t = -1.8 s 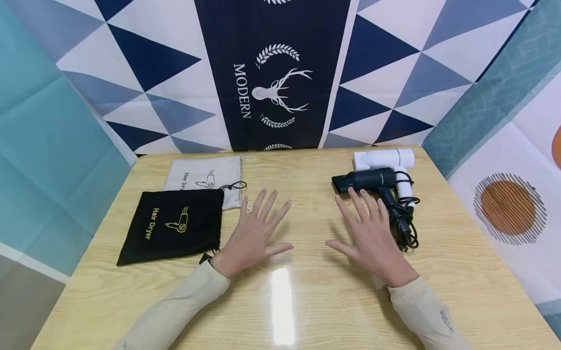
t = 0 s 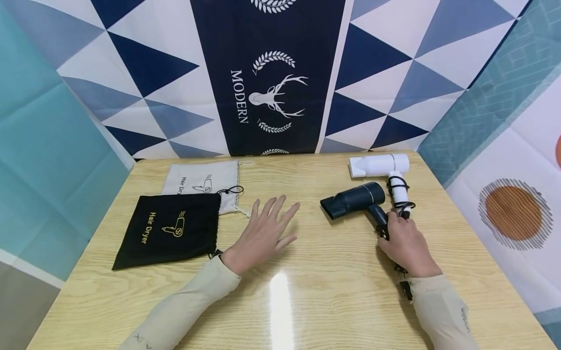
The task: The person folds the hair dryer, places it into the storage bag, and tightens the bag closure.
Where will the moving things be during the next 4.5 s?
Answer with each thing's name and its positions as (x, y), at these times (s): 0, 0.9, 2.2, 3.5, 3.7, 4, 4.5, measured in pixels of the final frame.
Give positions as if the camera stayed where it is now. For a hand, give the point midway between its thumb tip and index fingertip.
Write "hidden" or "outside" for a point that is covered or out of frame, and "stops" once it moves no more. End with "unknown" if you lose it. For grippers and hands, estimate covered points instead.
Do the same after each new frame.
dark teal folding hair dryer: (364, 199) (364, 205) (362, 206) (332, 205) (326, 207) (320, 209) (317, 207)
left hand: (305, 220) (309, 221) (303, 213) (313, 192) (316, 196) (320, 212) (320, 209)
right hand: (394, 225) (385, 229) (380, 230) (355, 225) (351, 228) (348, 232) (342, 231)

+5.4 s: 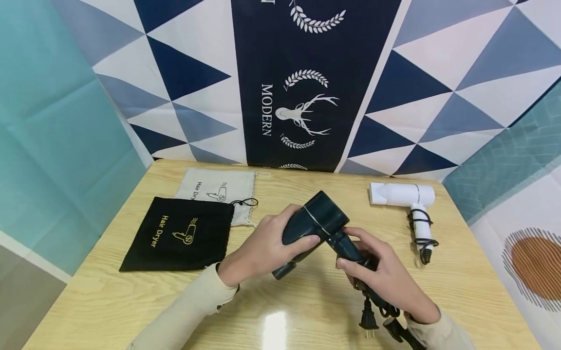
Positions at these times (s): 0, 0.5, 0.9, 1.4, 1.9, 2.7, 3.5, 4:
dark teal folding hair dryer: (319, 226) (301, 207) (293, 202) (278, 212) (281, 206) (275, 205) (275, 204) (277, 208)
left hand: (323, 225) (304, 209) (298, 204) (294, 199) (293, 195) (287, 192) stops
right hand: (348, 244) (333, 228) (328, 225) (314, 234) (315, 225) (310, 223) (311, 220) (315, 218)

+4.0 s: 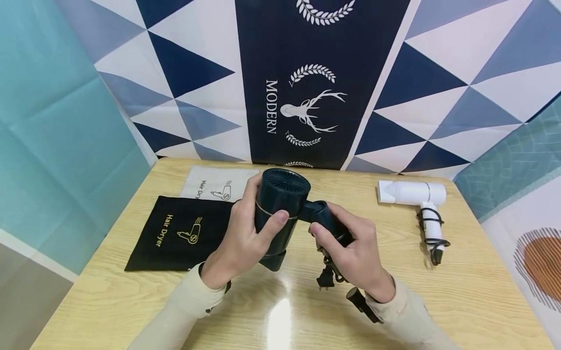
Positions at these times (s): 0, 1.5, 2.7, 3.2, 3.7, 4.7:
dark teal folding hair dryer: (283, 210) (273, 234) (276, 240) (288, 248) (282, 241) (213, 203)
left hand: (293, 193) (287, 211) (280, 218) (288, 224) (285, 212) (188, 176)
right hand: (323, 220) (312, 235) (319, 237) (324, 240) (314, 231) (284, 239)

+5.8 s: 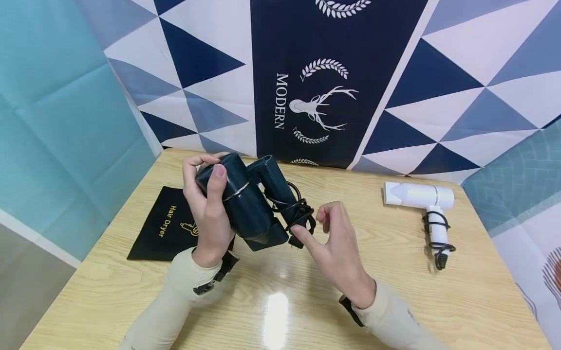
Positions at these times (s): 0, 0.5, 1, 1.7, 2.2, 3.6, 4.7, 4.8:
dark teal folding hair dryer: (249, 199) (253, 199) (249, 200) (282, 214) (296, 238) (309, 240) stops
left hand: (229, 167) (234, 166) (229, 170) (268, 177) (286, 201) (242, 221) (230, 217) (227, 214)
right hand: (312, 223) (306, 235) (313, 242) (329, 254) (346, 278) (365, 262) (360, 258) (360, 257)

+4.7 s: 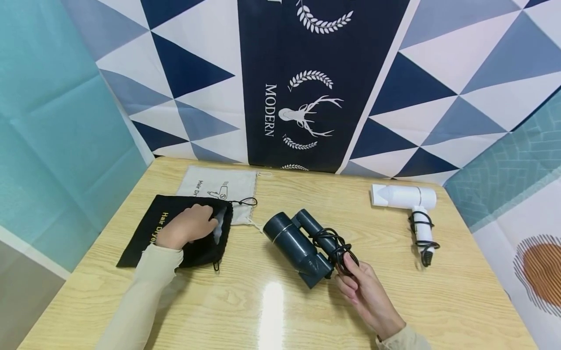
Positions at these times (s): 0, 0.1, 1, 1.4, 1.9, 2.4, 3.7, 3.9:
dark teal folding hair dryer: (299, 245) (299, 245) (303, 244) (310, 242) (323, 234) (330, 232) (332, 233) (324, 236)
black drawstring storage bag: (179, 231) (180, 231) (194, 216) (215, 206) (242, 201) (275, 200) (275, 209) (275, 209)
left hand: (223, 222) (220, 220) (196, 192) (216, 179) (247, 172) (282, 173) (295, 210) (296, 208)
right hand: (349, 257) (348, 256) (352, 258) (358, 255) (372, 251) (379, 251) (387, 259) (384, 266)

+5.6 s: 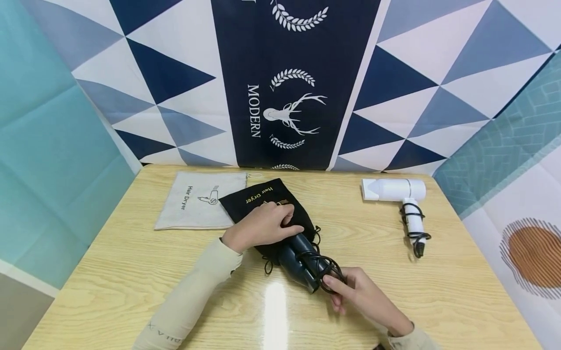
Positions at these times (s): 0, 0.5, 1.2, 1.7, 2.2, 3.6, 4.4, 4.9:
black drawstring storage bag: (269, 214) (269, 213) (269, 213) (271, 222) (270, 222) (282, 221) (289, 219) (300, 213)
left hand: (302, 227) (305, 229) (303, 226) (307, 222) (306, 234) (311, 226) (312, 216) (309, 204)
right hand: (339, 288) (330, 286) (338, 252) (326, 254) (321, 253) (315, 237) (316, 232) (304, 224)

